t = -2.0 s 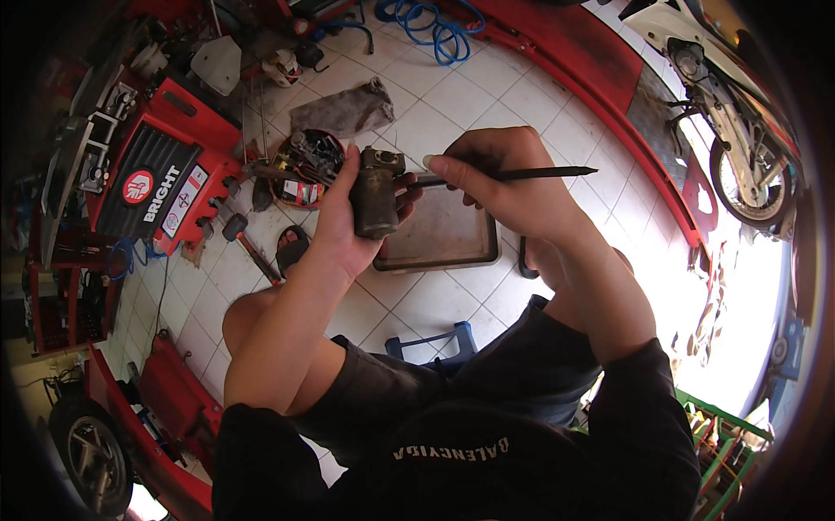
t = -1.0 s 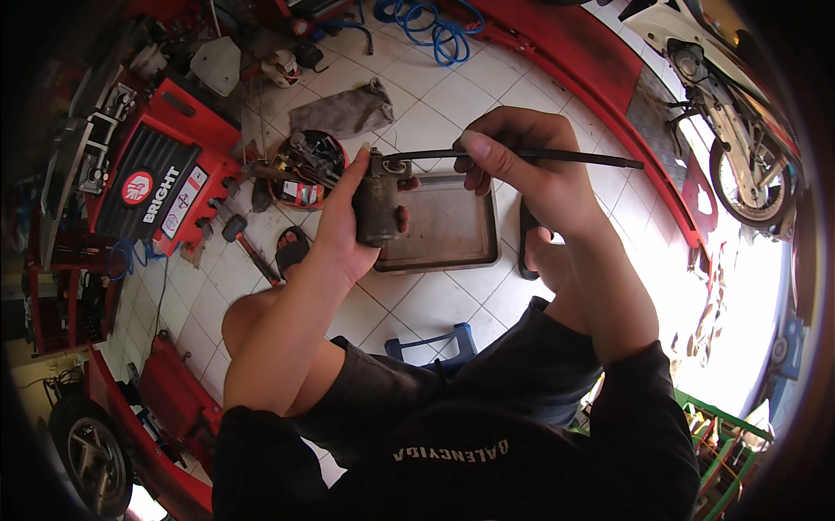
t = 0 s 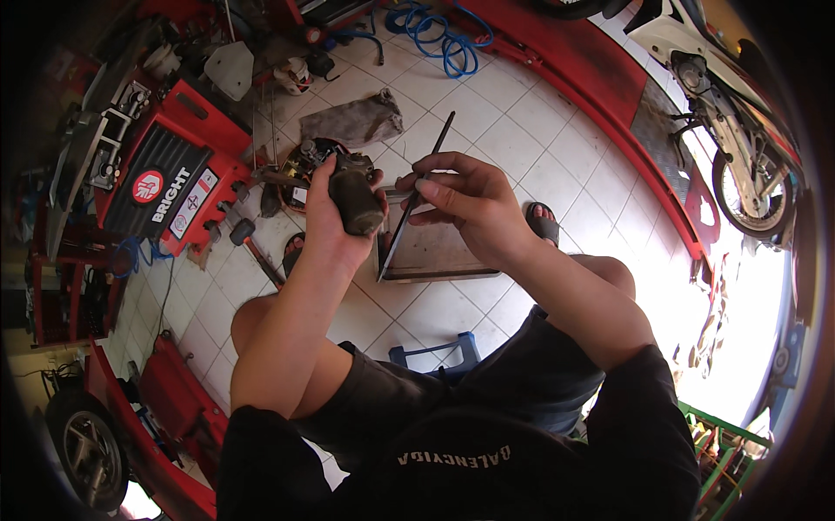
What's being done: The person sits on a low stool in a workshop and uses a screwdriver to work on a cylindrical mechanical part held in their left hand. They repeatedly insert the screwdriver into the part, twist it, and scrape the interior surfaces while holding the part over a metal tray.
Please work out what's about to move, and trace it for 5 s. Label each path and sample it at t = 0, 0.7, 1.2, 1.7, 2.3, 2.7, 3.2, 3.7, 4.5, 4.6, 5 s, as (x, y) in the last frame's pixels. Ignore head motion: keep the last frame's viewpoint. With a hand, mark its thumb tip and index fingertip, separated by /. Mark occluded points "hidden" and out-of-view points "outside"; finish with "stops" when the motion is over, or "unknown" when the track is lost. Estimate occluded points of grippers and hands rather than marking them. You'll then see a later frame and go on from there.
dark cylindrical metal motor part: (354, 194) (343, 184) (352, 185) (352, 187) (366, 184) (348, 181) (354, 179) (370, 190) stops
long black screwdriver shaft: (415, 195) (409, 237) (412, 238) (410, 240) (410, 239) (405, 218) (406, 214) (418, 235) (411, 249) stops
left hand: (329, 157)/(356, 162) (310, 147)/(351, 155) (322, 147)/(354, 155) (319, 147)/(354, 154) (326, 148)/(375, 158) (319, 148)/(334, 152) (336, 140)/(338, 148) (352, 146)/(365, 156) (350, 149)/(363, 161) (349, 148)/(362, 160) (344, 148)/(370, 162)
right hand: (431, 185)/(418, 163) (403, 223)/(382, 238) (404, 219)/(388, 243) (401, 221)/(390, 249) (406, 212)/(394, 245) (396, 220)/(401, 231) (403, 218)/(399, 219) (401, 250)/(412, 255) (407, 254)/(394, 250) (410, 254)/(399, 246) (395, 255)/(398, 252)

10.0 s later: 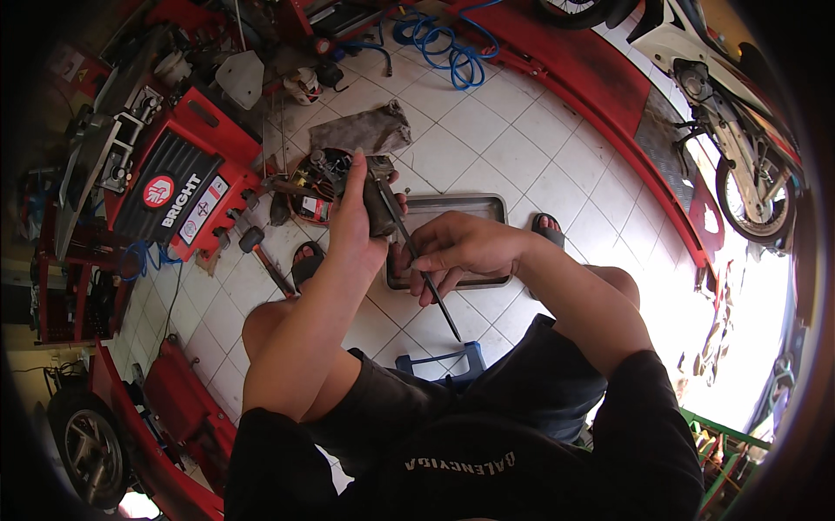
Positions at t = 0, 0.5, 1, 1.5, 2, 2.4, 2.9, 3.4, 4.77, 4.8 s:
dark cylindrical metal motor part: (378, 198) (365, 189) (355, 177) (360, 183) (361, 185) (366, 185) (345, 180) (350, 179) (368, 185) (369, 184)
long black screwdriver shaft: (419, 262) (424, 258) (434, 243) (458, 201) (488, 157) (488, 149) (427, 239) (430, 224) (429, 213) (428, 212)
left hand: (354, 155)/(382, 168) (335, 154)/(368, 161) (316, 144)/(363, 142) (323, 148)/(365, 147) (324, 151)/(367, 152) (330, 150)/(367, 150) (300, 152)/(355, 141) (303, 153)/(363, 143) (323, 162)/(365, 145) (324, 162)/(364, 146)
right hand: (419, 266)/(407, 270) (424, 263)/(413, 267) (433, 247)/(421, 251) (456, 198)/(440, 199) (497, 136)/(477, 132) (476, 144)/(455, 158) (422, 233)/(408, 256) (424, 215)/(408, 240) (418, 212)/(423, 218) (417, 211)/(422, 217)

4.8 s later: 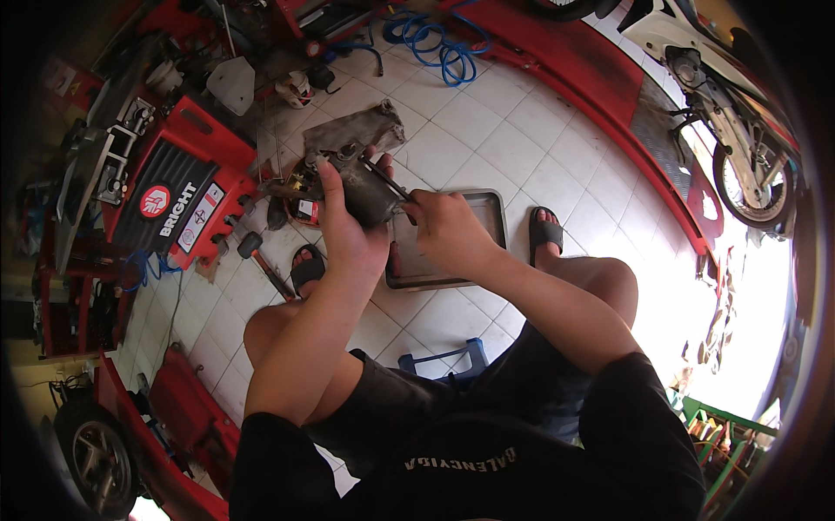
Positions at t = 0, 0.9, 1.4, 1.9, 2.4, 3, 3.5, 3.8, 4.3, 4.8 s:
dark cylindrical metal motor part: (360, 186) (326, 172) (336, 171) (345, 176) (340, 171) (341, 182) stops
long black screwdriver shaft: (421, 211) (399, 223) (407, 208) (416, 202) (411, 218) (402, 239) (400, 249) stops
left hand: (314, 166)/(354, 147) (279, 150)/(334, 133) (284, 153)/(333, 133) (301, 150)/(332, 141) (296, 143)/(352, 129) (292, 153)/(347, 140) (300, 160)/(359, 144) stops
right hand: (410, 211)/(416, 216) (415, 206)/(393, 238) (408, 213)/(408, 228) (415, 206)/(416, 207) (413, 224)/(411, 243) (408, 248)/(394, 233) (399, 269)/(390, 262) (405, 265)/(402, 255) (409, 260)/(400, 247) (410, 262)/(399, 247)

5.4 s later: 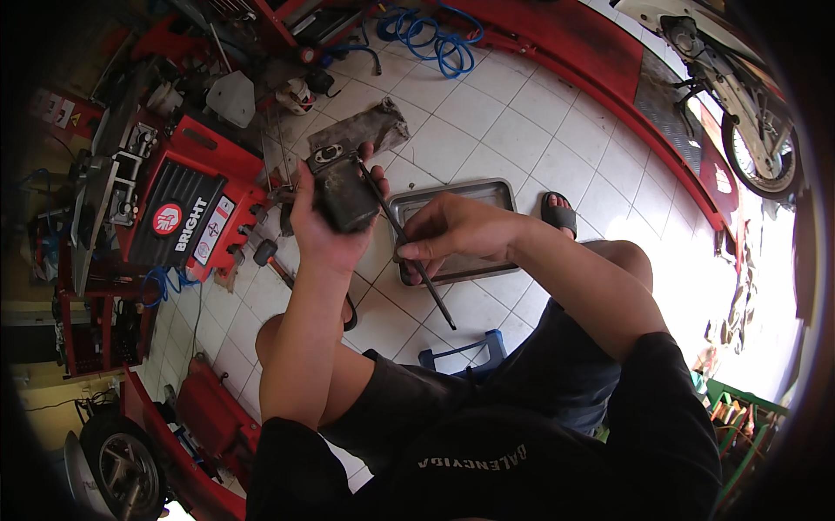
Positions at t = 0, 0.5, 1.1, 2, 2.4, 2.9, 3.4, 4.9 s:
long black screwdriver shaft: (407, 244) (403, 243) (405, 245) (406, 246) (402, 248) (403, 247) (408, 246) (479, 148)
right hand: (409, 259)/(400, 255) (407, 255)/(397, 255) (411, 266)/(397, 259) (413, 271)/(394, 260) (412, 271)/(396, 259) (411, 273)/(402, 266) (416, 275)/(412, 262) (473, 141)/(467, 141)

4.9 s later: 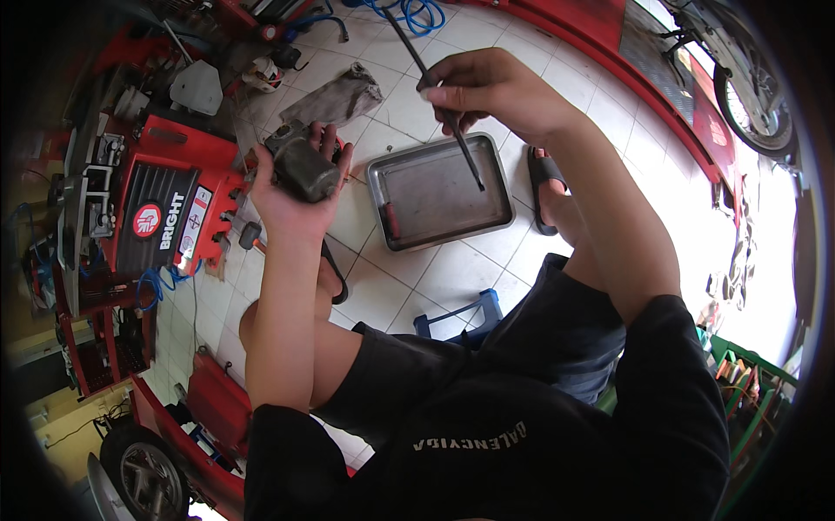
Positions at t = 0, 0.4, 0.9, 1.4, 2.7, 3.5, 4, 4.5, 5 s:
dark cylindrical metal motor part: (300, 162) (286, 160) (281, 145) (342, 144) (304, 172) (305, 171) (306, 171) (306, 171) (320, 171)
long black screwdriver shaft: (440, 98) (390, 127) (368, 224) (395, 158) (374, 205) (367, 193) (365, 196) (363, 197) (375, 206)
left hand: (255, 145)/(307, 129) (232, 146)/(289, 118) (230, 153)/(276, 122) (325, 134)/(317, 121) (257, 144)/(287, 148) (258, 141)/(288, 146) (261, 140)/(293, 139) (259, 140)/(294, 138) (270, 138)/(303, 133)
right hand: (430, 90)/(428, 92) (397, 147)/(391, 145) (380, 236)/(371, 242) (358, 197)/(381, 138) (374, 200)/(382, 207) (364, 195)/(364, 213) (360, 191)/(362, 221) (359, 191)/(368, 222) (365, 182)/(367, 227)

